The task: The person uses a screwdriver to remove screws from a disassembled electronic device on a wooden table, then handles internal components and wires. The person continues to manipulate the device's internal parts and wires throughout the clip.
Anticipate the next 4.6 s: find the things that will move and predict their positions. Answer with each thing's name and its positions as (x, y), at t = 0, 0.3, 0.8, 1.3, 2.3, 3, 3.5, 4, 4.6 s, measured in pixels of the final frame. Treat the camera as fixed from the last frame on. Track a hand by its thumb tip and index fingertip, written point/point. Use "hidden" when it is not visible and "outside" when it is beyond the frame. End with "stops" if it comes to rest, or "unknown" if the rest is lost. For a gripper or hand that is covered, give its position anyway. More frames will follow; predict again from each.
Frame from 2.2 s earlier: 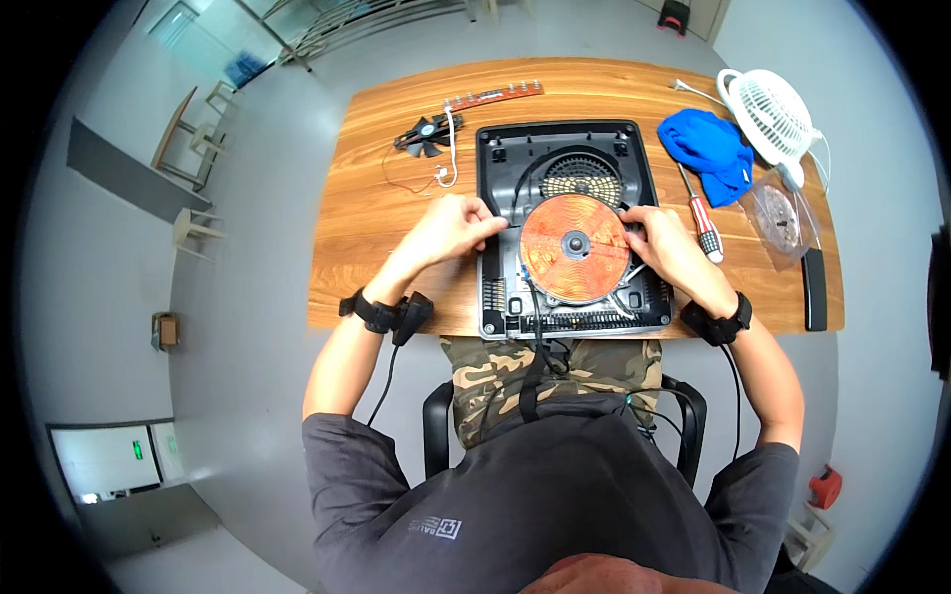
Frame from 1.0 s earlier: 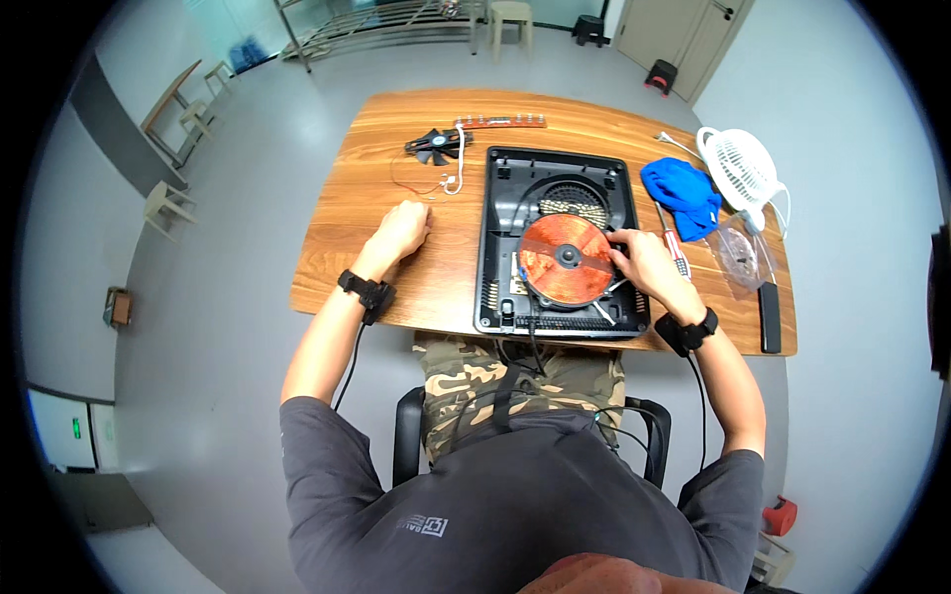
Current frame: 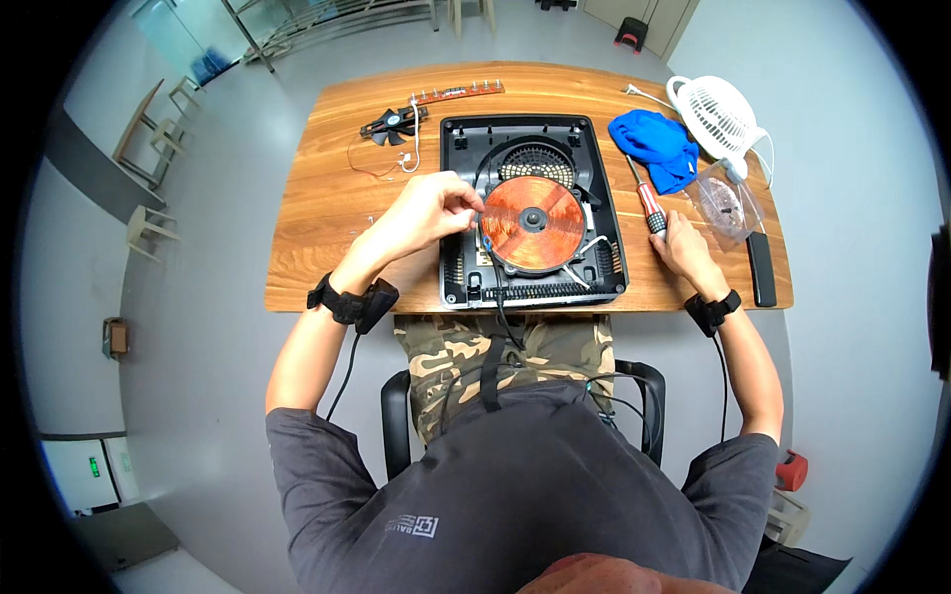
screwdriver with stars-and-stripes handle: (648, 200) (651, 190) (653, 165) (582, 205) (583, 216) (584, 221) (585, 220) (583, 224) (578, 232)
small silver screw: (480, 214) (492, 216) (506, 215) (505, 218) (509, 233) (512, 247) (509, 244) (513, 247) (518, 255)
left hand: (470, 212)/(474, 212) (486, 222)/(494, 214) (504, 218)/(507, 204) (502, 226)/(511, 205) (511, 238)/(520, 216) (515, 259)/(529, 231) (509, 257)/(514, 232) (513, 257)/(510, 243) (493, 268)/(518, 235)
right hand: (654, 236)/(668, 219) (668, 222)/(676, 212) (676, 189)/(675, 188) (616, 214)/(616, 188) (614, 218)/(617, 200) (612, 209)/(620, 206) (615, 209)/(624, 202) (613, 213)/(622, 206) (598, 226)/(616, 212)

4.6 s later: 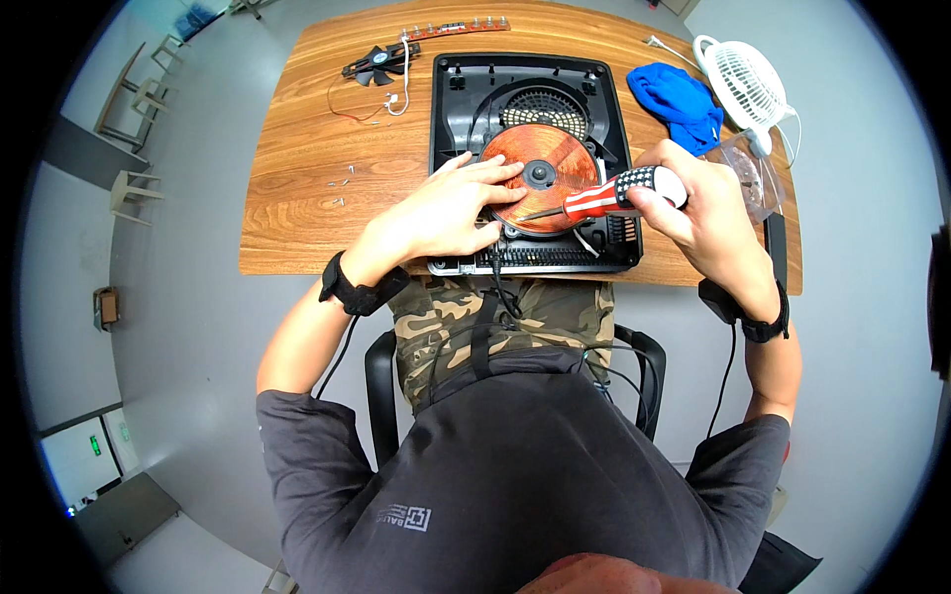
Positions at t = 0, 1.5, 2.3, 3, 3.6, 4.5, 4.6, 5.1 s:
screwdriver with stars-and-stripes handle: (599, 200) (558, 201) (531, 198) (527, 182) (530, 187) (534, 200) (530, 208) (526, 195)
small silver screw: (522, 220) (504, 230) hidden hidden hidden hidden hidden hidden
left hand: (489, 226)/(520, 190) (490, 215)/(514, 196) stops
right hand: (623, 195)/(643, 179) (571, 196)/(595, 170) (520, 188)/(547, 162) (517, 188)/(521, 140) (518, 189)/(533, 156) (553, 205)/(534, 163) (555, 220)/(531, 183) (548, 198)/(525, 162)

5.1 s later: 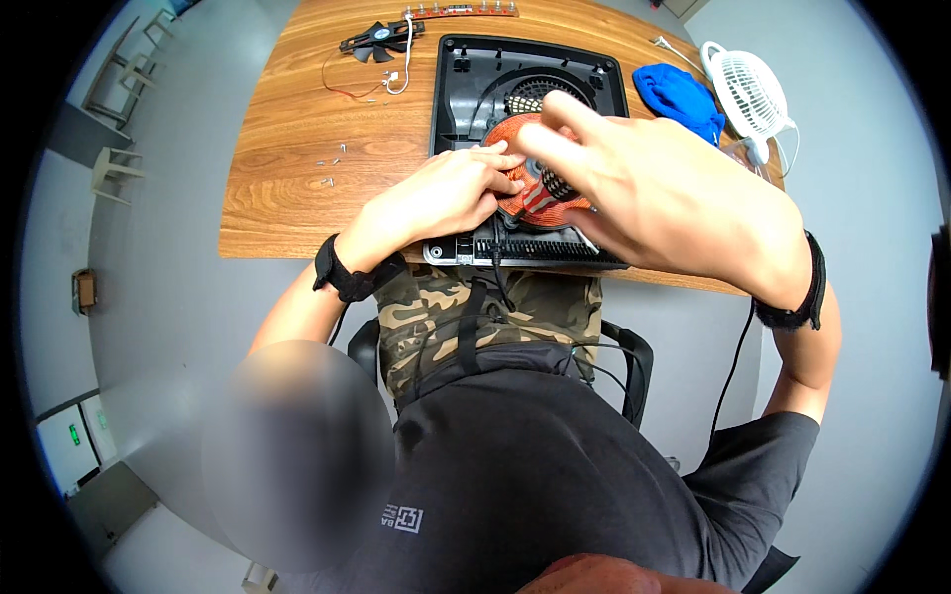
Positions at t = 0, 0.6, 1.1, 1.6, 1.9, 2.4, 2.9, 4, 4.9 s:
screwdriver with stars-and-stripes handle: (547, 187) (548, 192) (539, 206) (547, 200) (558, 197) (538, 207) (550, 201) (541, 193) (572, 112)
left hand: (488, 201)/(507, 191) (489, 200)/(506, 191) (487, 197)/(505, 189) (489, 193)/(508, 185) (492, 197)/(507, 189) (492, 197)/(508, 187) (489, 196)/(511, 188) (334, 164)/(328, 156) (444, 143)/(447, 130)
right hand: (569, 193)/(548, 152) (561, 192)/(553, 152) (540, 189)/(555, 151) (550, 191)/(575, 166) (572, 202)/(563, 155) (540, 197)/(563, 152) (554, 214)/(560, 164) (548, 212)/(555, 162) (575, 145)/(598, 98)

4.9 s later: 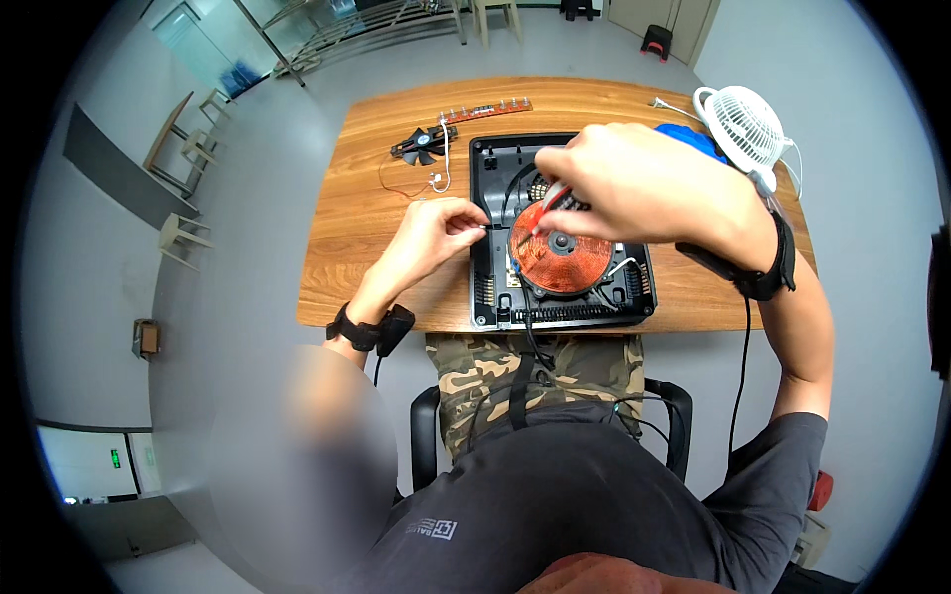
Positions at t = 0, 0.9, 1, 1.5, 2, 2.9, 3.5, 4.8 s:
screwdriver with stars-and-stripes handle: (553, 199) (577, 187) (580, 185) (586, 184) (585, 185) (649, 174) (652, 174) (632, 173)
small silver screw: (487, 227) (524, 234) (527, 233) (530, 229) (530, 230) (608, 208) (629, 199) (614, 199)
left hand: (478, 233)/(480, 222) (522, 236)/(519, 229) (523, 236)/(519, 228) (526, 234)/(524, 225) (527, 236)/(525, 228) (570, 245)/(580, 197) (563, 269)/(583, 222) (567, 271)/(581, 223)
right hand: (557, 224)/(572, 183) (581, 208)/(605, 174) (585, 209)/(610, 176) (592, 201)/(612, 171) (588, 203)/(611, 172) (671, 180)/(670, 151) (664, 186)/(660, 156) (646, 180)/(642, 155)

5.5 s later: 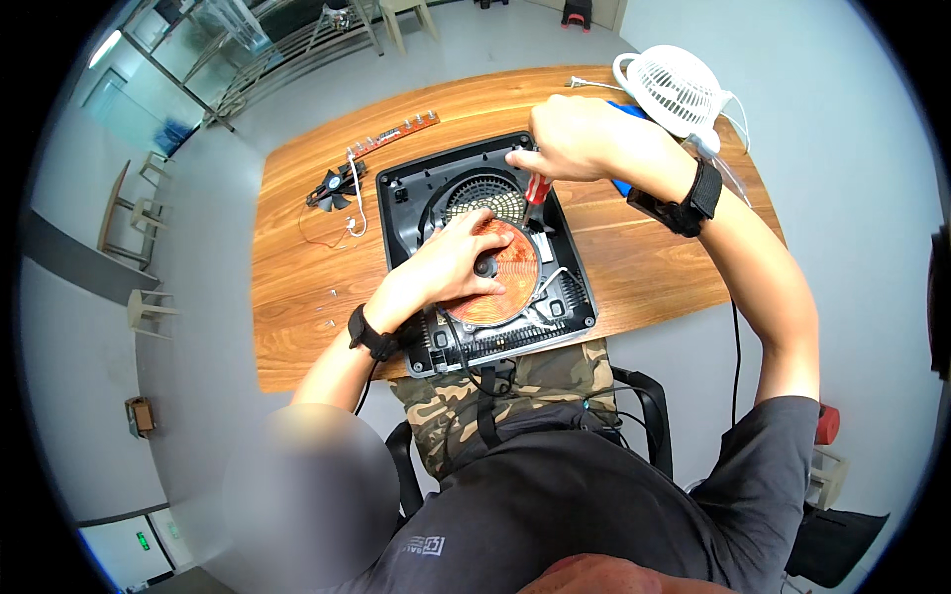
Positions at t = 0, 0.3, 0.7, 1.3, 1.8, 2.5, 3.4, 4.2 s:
right hand: (519, 163)/(555, 145) (538, 188)/(533, 155) (518, 169)/(538, 145) (520, 165)/(558, 157) (509, 170)/(547, 162) (515, 176)/(544, 164) (531, 168)/(559, 151) (545, 179)/(548, 145)

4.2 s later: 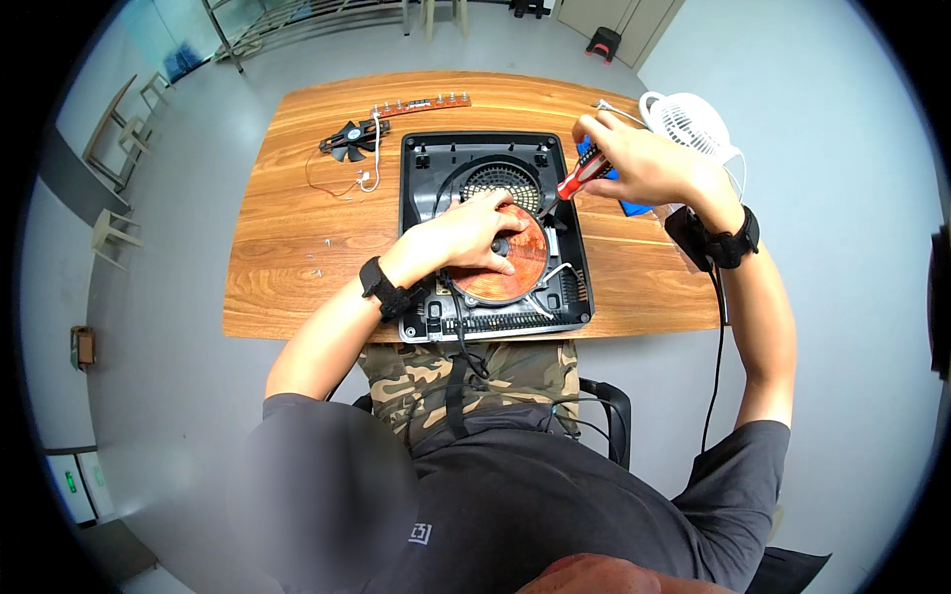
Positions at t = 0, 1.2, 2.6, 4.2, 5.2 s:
screwdriver with stars-and-stripes handle: (578, 178) (569, 184) (572, 186) (631, 121) (637, 177)
right hand: (581, 176)/(589, 148) (558, 155)/(595, 151) (570, 177)/(586, 155) (647, 113)/(657, 108) (631, 192)/(649, 187)

